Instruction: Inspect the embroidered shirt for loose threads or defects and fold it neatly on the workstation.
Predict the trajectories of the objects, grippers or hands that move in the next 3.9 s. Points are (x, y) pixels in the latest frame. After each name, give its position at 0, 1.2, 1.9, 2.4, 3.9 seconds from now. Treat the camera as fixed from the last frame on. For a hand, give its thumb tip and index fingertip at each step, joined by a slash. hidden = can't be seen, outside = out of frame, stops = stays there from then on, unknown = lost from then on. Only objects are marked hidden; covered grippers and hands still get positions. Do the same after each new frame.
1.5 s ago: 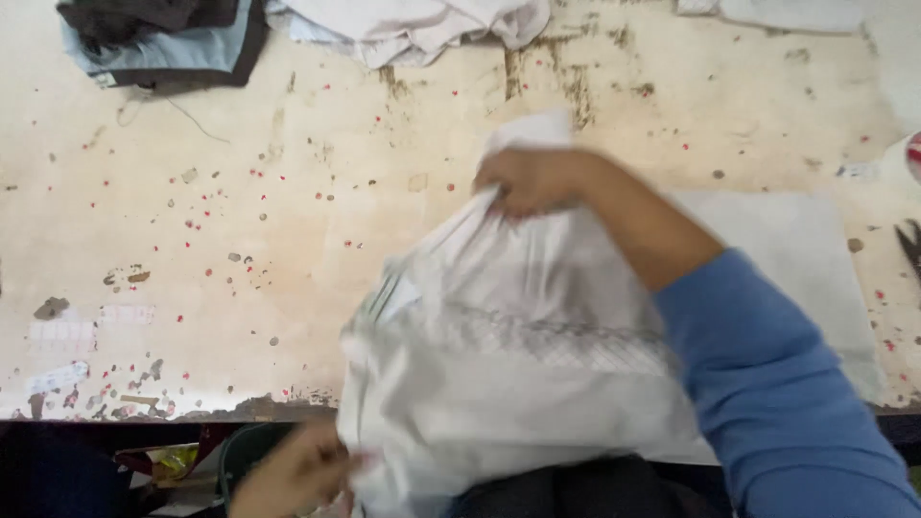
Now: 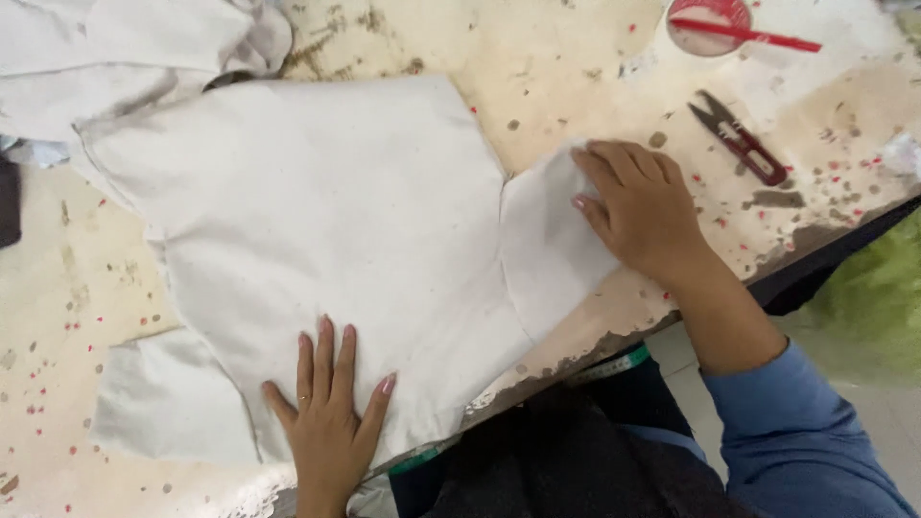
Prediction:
off-white short-sleeved shirt: (345, 266) (404, 232) (429, 232) (408, 241) (408, 258)
left hand: (388, 387)/(350, 332) (512, 388)/(515, 324) (510, 405)/(457, 378) (420, 402)/(405, 390) (415, 398)/(409, 394)
right hand: (580, 200)/(576, 157) (532, 274)/(547, 214) (549, 279)/(536, 230) (434, 348)/(420, 335) (434, 361)/(424, 355)

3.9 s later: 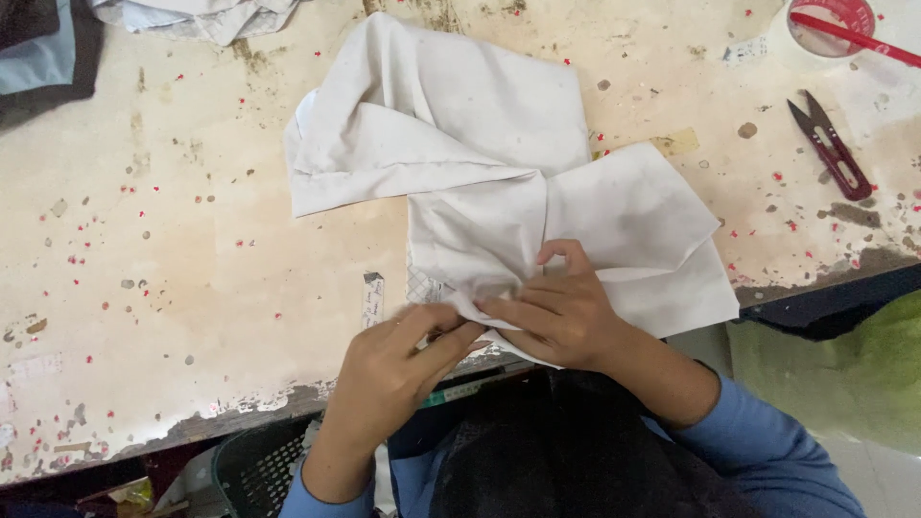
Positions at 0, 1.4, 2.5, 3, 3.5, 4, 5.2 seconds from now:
off-white short-sleeved shirt: (497, 201) (508, 195) (510, 204) (494, 230) (460, 239) hidden hidden
off-white short-sleeved shirt: (202, 14) (202, 14) (202, 14) (202, 14) (202, 14) hidden (601, 284)
left hand: (474, 338)/(471, 332) (455, 282)/(448, 274) (523, 336)/(521, 334) (426, 379)/(432, 385) (364, 388)/(369, 389) unknown
right hand: (493, 310)/(486, 301) (555, 340)/(562, 312) (565, 337)/(572, 335) (702, 350)/(690, 346) (671, 321)/(698, 293) (625, 265)/(617, 238) (633, 274)/(601, 237)

